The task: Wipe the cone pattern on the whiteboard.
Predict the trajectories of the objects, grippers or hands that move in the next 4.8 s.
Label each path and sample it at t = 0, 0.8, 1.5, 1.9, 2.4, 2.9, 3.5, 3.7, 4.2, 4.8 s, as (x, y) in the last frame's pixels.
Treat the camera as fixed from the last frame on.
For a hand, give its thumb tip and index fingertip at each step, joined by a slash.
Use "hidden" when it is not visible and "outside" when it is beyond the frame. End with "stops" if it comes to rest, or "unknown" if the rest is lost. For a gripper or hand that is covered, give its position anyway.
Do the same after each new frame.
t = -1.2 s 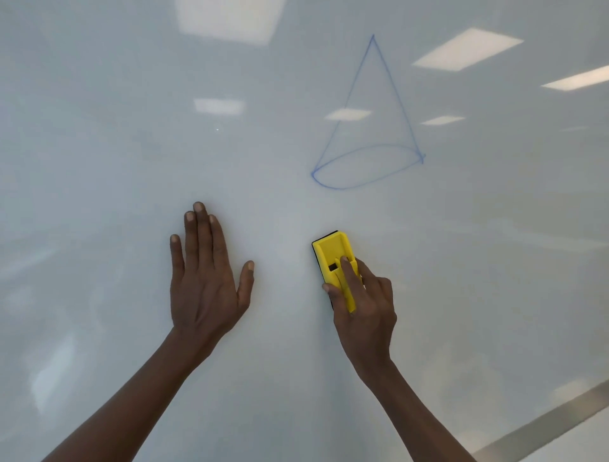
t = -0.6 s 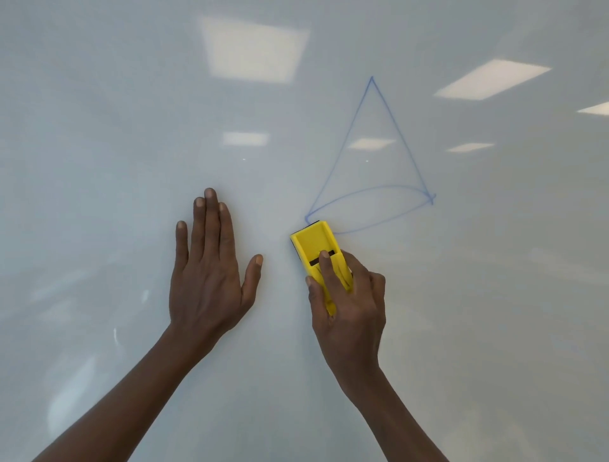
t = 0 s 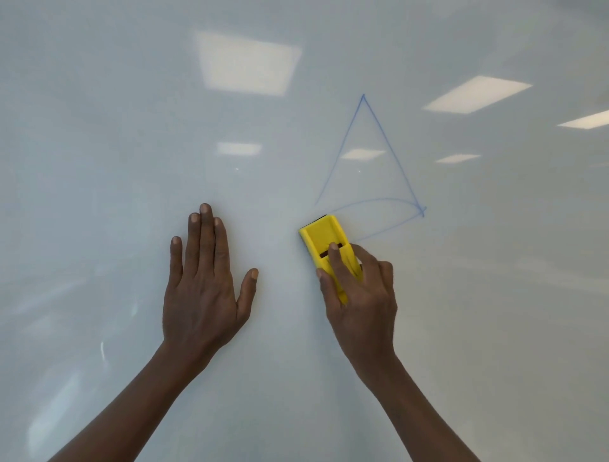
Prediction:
yellow whiteboard eraser: (331, 258) (356, 213) (358, 230) (400, 216) (429, 218) (437, 231) (429, 197) (404, 178) (391, 146) (374, 138)
right hand: (327, 267)/(334, 246) (349, 226)/(358, 204) (353, 242)/(360, 219) (392, 218)/(403, 198) (420, 217)/(431, 199) (430, 229)/(441, 212) (422, 196)/(434, 177) (398, 180)/(407, 159) (385, 146)/(392, 125) (370, 137)/(376, 116)

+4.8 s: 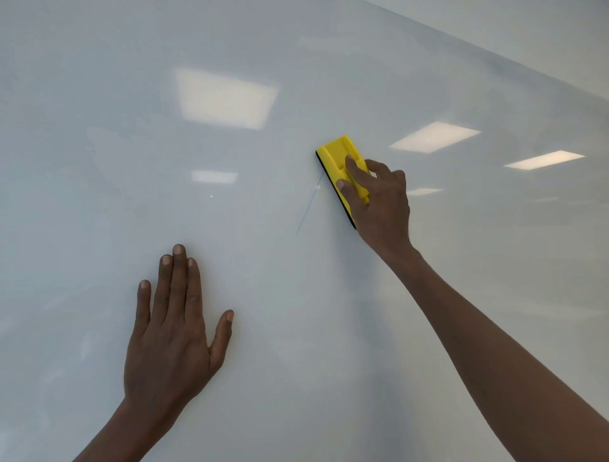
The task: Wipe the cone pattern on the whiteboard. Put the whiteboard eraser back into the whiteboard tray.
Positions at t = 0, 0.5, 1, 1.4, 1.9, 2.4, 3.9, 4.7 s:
yellow whiteboard eraser: (346, 179) (345, 169) (330, 183) (346, 183) (342, 212) (337, 241) outside outside
left hand: (221, 307)/(180, 257) (221, 305)/(180, 257) (221, 305)/(181, 257) (220, 305)/(180, 257) (221, 305)/(181, 258) (220, 306)/(181, 259) outside outside
right hand: (343, 179)/(348, 159) (341, 169)/(345, 150) (325, 187)/(330, 166) (341, 183)/(346, 163) (338, 217)/(342, 195) (335, 250)/(338, 227) outside outside

